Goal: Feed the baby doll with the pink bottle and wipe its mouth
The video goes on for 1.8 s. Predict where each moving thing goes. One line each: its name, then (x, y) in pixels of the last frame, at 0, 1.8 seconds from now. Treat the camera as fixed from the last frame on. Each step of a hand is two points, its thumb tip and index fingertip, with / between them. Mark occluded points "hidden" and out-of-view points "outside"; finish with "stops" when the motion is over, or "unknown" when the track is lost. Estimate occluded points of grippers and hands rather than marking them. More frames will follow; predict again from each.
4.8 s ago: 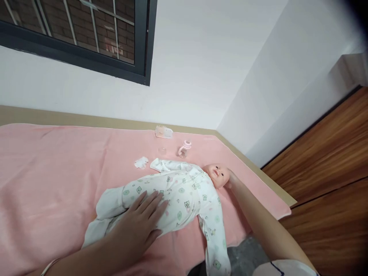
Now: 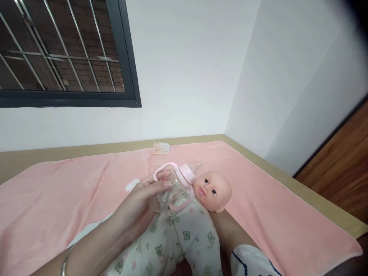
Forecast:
pink baby bottle with handles: (173, 189) (176, 203)
left hand: (177, 187)/(174, 195) (166, 214)/(163, 189)

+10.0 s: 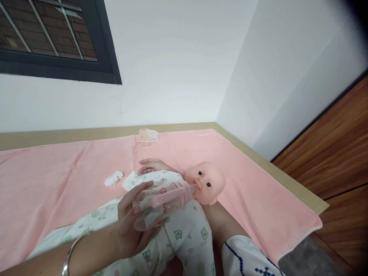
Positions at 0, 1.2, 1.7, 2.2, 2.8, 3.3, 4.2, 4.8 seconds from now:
baby doll in white printed onesie: hidden hidden hidden hidden (136, 212) (142, 216) (151, 216) (149, 218)
pink baby bottle with handles: (164, 204) (163, 204) (164, 198) (54, 156) (71, 180) (63, 184) (80, 182) hidden
left hand: (153, 213)/(140, 209) (153, 213)/(140, 208) (151, 202)/(148, 193) (90, 167)/(79, 155) (96, 182)/(94, 177) (87, 186)/(76, 164) (86, 179)/(84, 179) (78, 184)/(90, 172)

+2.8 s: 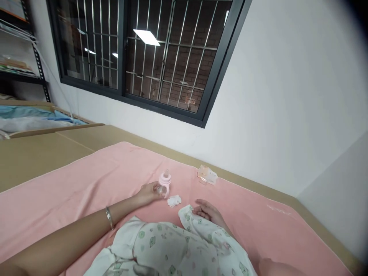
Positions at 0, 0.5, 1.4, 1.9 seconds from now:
baby doll in white printed onesie: (181, 251) (187, 263) (193, 273) (194, 274)
left hand: (167, 194)/(165, 188) (164, 194)/(165, 173) (160, 186)/(158, 185) (166, 192)/(174, 186)
right hand: (201, 205)/(198, 202) (202, 207)/(198, 202) outside outside

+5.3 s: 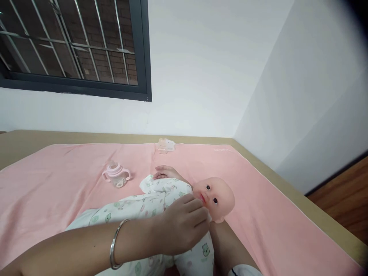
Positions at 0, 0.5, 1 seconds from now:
crumpled white tissue: (208, 217) (148, 163) (136, 176)
left hand: (204, 223)/(204, 230) (148, 168)/(149, 172) (160, 190)/(170, 184)

